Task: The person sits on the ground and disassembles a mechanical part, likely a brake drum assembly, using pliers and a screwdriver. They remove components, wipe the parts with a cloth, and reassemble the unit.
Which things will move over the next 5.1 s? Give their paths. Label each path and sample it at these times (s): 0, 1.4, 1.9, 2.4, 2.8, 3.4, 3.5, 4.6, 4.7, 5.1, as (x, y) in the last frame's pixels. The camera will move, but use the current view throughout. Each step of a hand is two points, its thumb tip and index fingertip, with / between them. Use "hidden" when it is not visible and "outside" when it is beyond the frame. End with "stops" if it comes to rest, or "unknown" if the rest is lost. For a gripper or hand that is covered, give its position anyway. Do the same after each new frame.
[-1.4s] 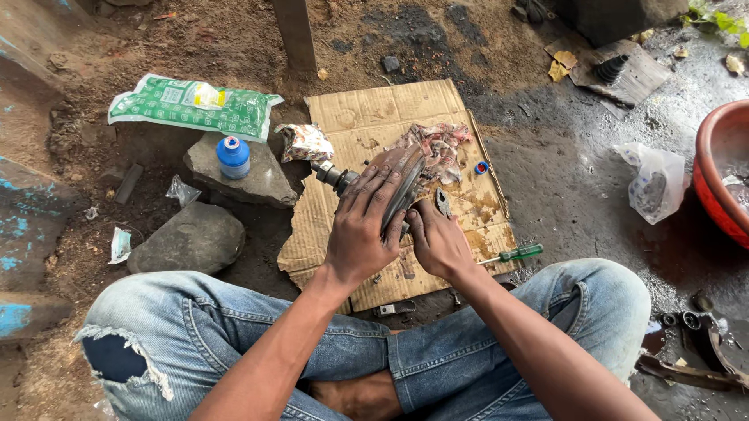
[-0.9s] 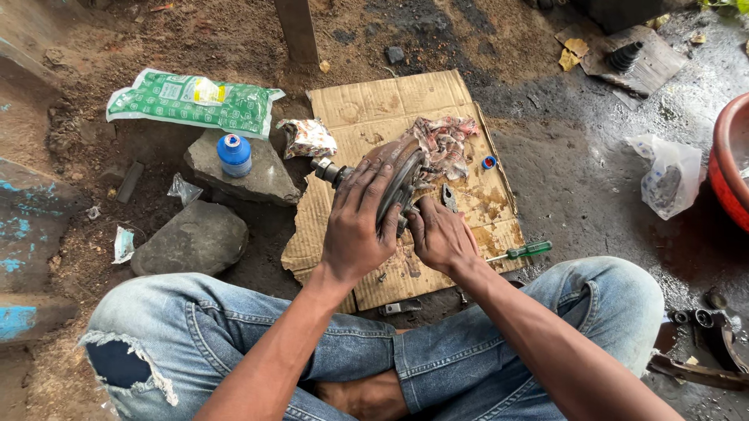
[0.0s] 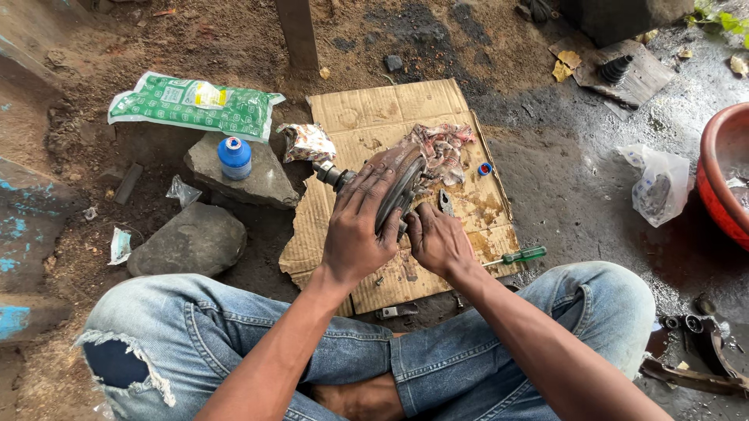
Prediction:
right hand: (412, 211)/(423, 225) (412, 214)/(413, 222) (408, 215)/(418, 221) (420, 202)/(410, 235) (408, 216)/(416, 219) (411, 212)/(414, 225) (414, 205)/(415, 232) (419, 204)/(409, 234) (417, 211)/(416, 227) (407, 214)/(420, 221)

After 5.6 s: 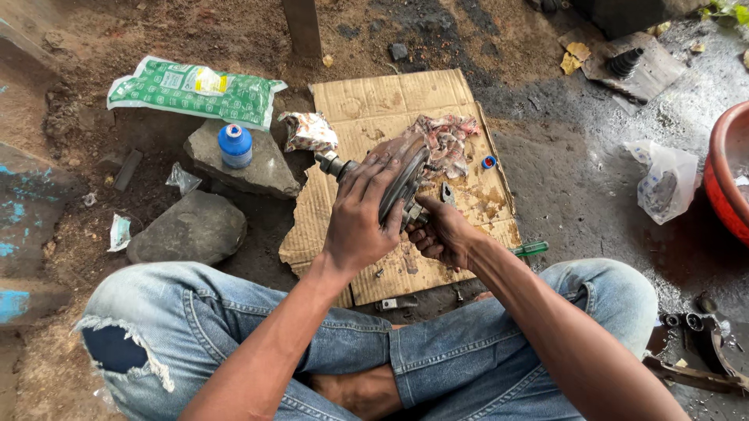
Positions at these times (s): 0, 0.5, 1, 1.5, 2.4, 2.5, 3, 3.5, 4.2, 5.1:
right hand: (418, 193)/(416, 226) (413, 198)/(413, 206) (426, 196)/(413, 233) (423, 206)/(413, 220) (420, 200)/(416, 226) (422, 200)/(419, 227) (414, 207)/(420, 215) (421, 198)/(422, 228) (414, 211)/(419, 222) (414, 211)/(423, 218)

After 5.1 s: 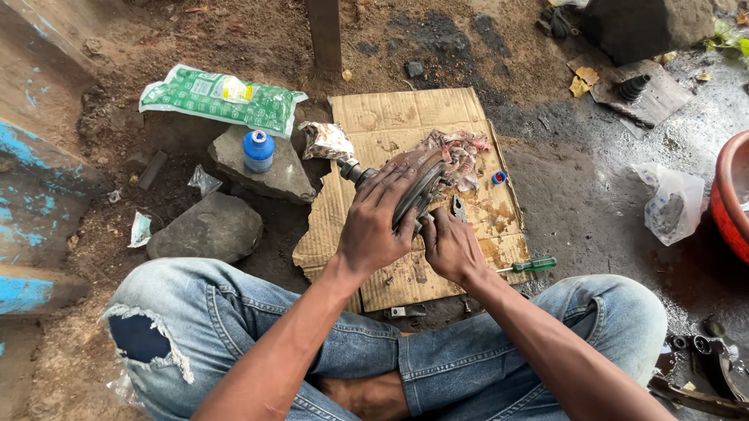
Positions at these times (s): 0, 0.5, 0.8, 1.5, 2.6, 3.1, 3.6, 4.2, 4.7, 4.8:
rusty brake drum assembly: (410, 191) (407, 188) (406, 186) (407, 186) (402, 187) (394, 190) (398, 193) (395, 188) (426, 201) (427, 201)
red-handled pliers: (461, 215) (461, 215) (461, 215) (461, 215) (475, 231) (480, 241) (473, 214) (469, 235) (495, 241) (508, 231)
left hand: (411, 210)/(410, 173) (408, 205)/(407, 167) (407, 205)/(403, 168) (404, 204)/(399, 165) (409, 199)/(400, 159) (385, 189)/(371, 153) (391, 195)/(375, 159) (394, 189)/(380, 155) (424, 228)/(437, 177) (413, 232)/(438, 186)
right hand: (428, 218)/(435, 225) (435, 205)/(421, 240) (425, 214)/(432, 223) (434, 206)/(428, 242) (487, 243)/(476, 227) (477, 281)/(475, 227) (477, 243)/(477, 201) (481, 265)/(470, 236) (512, 244)/(512, 242) (516, 234)/(527, 238)

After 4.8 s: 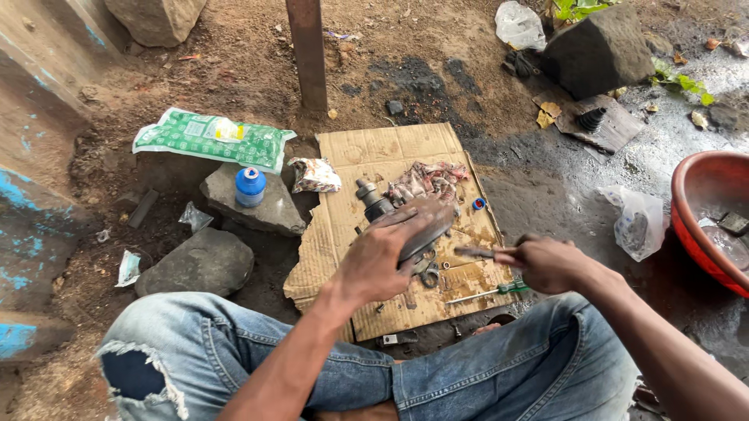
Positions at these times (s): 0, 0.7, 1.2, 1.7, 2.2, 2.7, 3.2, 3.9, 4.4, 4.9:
rusty brake drum assembly: (415, 230) (384, 243) (369, 238) (366, 248) (368, 249) (376, 248) (373, 248) (394, 246) stops
stained pink and white rag: (427, 184) (427, 184) (430, 176) (410, 246) (405, 256) (410, 247) (405, 239) (429, 255) (434, 260) (437, 252)
left hand: (404, 261)/(426, 216) (347, 227)/(368, 215) (363, 202)/(353, 178) (366, 205)/(358, 186) (370, 202)/(353, 183) (385, 202)/(347, 188) (345, 205)/(366, 213) (355, 218)/(358, 239) (363, 215)/(362, 238) (416, 228)/(365, 211)
right hand: (500, 259)/(510, 263) (459, 231)/(462, 212) (436, 172)/(433, 167) (420, 249)/(417, 224) (416, 274)/(420, 224) (432, 248)/(442, 254) (433, 256)/(439, 259) (458, 263)/(464, 262) (434, 285)/(440, 280) (452, 266)/(452, 255)

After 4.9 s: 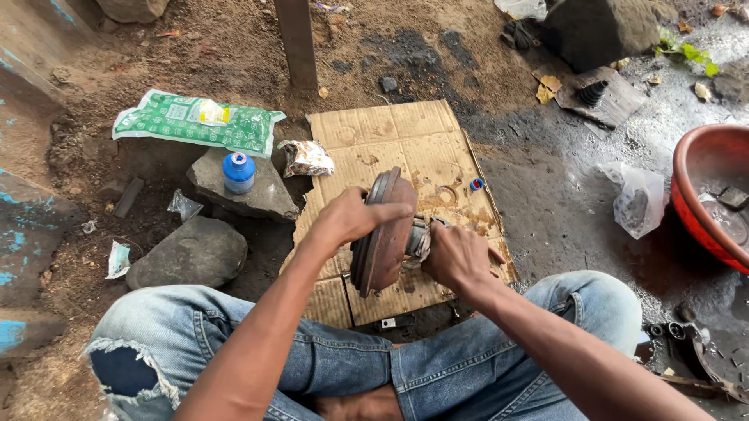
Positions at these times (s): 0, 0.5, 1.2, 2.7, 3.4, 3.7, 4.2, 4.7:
rusty brake drum assembly: (384, 232) (384, 228) (374, 230) (380, 227) (362, 241) (364, 228) (363, 220) (369, 223)
stained pink and white rag: (424, 240) (424, 240) (431, 254) (399, 169) (374, 217) (402, 179) (432, 205) (402, 265)
left hand: (407, 214)/(356, 197) (398, 212)/(379, 216) (386, 195)/(368, 208) (382, 168)/(372, 202) (357, 150)/(355, 198) (378, 179)/(355, 194) (364, 160)/(346, 184) (371, 164)/(345, 180)
right hand: (445, 250)/(445, 239) (436, 252)/(440, 240) (443, 249)/(433, 230) (398, 144)/(390, 160) (369, 223)/(364, 173) (409, 143)/(407, 110) (429, 183)/(426, 167) (390, 259)/(393, 255)

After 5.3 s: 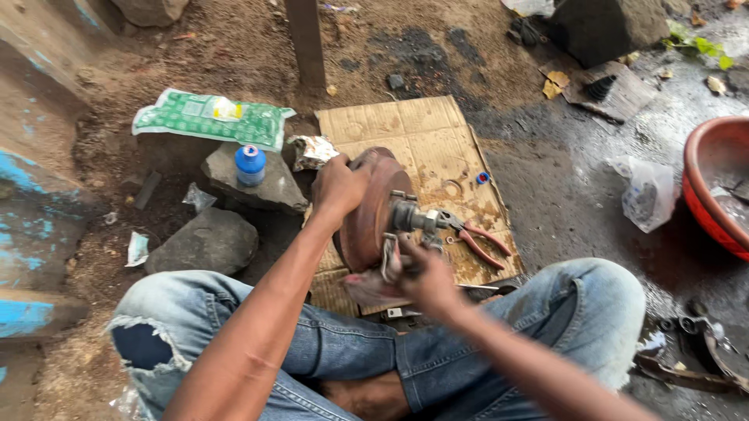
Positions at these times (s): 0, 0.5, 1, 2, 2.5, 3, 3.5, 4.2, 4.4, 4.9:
rusty brake drum assembly: (373, 212) (401, 229) (372, 231) (331, 235) (337, 232) (342, 229) (345, 229) (356, 225) (358, 221) (363, 218)
stained pink and white rag: (379, 276) (446, 185) (403, 189) (331, 187) (373, 263) (427, 218) (425, 217) (441, 181) stops
left hand: (375, 155)/(352, 168) (427, 232)/(417, 206) (369, 169)/(368, 182) (327, 158)/(333, 186) (326, 173)/(334, 169) (330, 176)/(333, 171) (320, 175)/(322, 177) (344, 159)/(344, 165) (348, 157)/(345, 163) (357, 154)/(348, 157)
right hand: (397, 274)/(398, 244) (441, 184)/(434, 185) (389, 187)/(401, 185) (331, 213)/(337, 198) (363, 283)/(363, 267) (433, 229)/(426, 218) (411, 228)/(415, 216) (369, 250)/(376, 190) (369, 244)/(372, 178) (369, 179)/(376, 179)

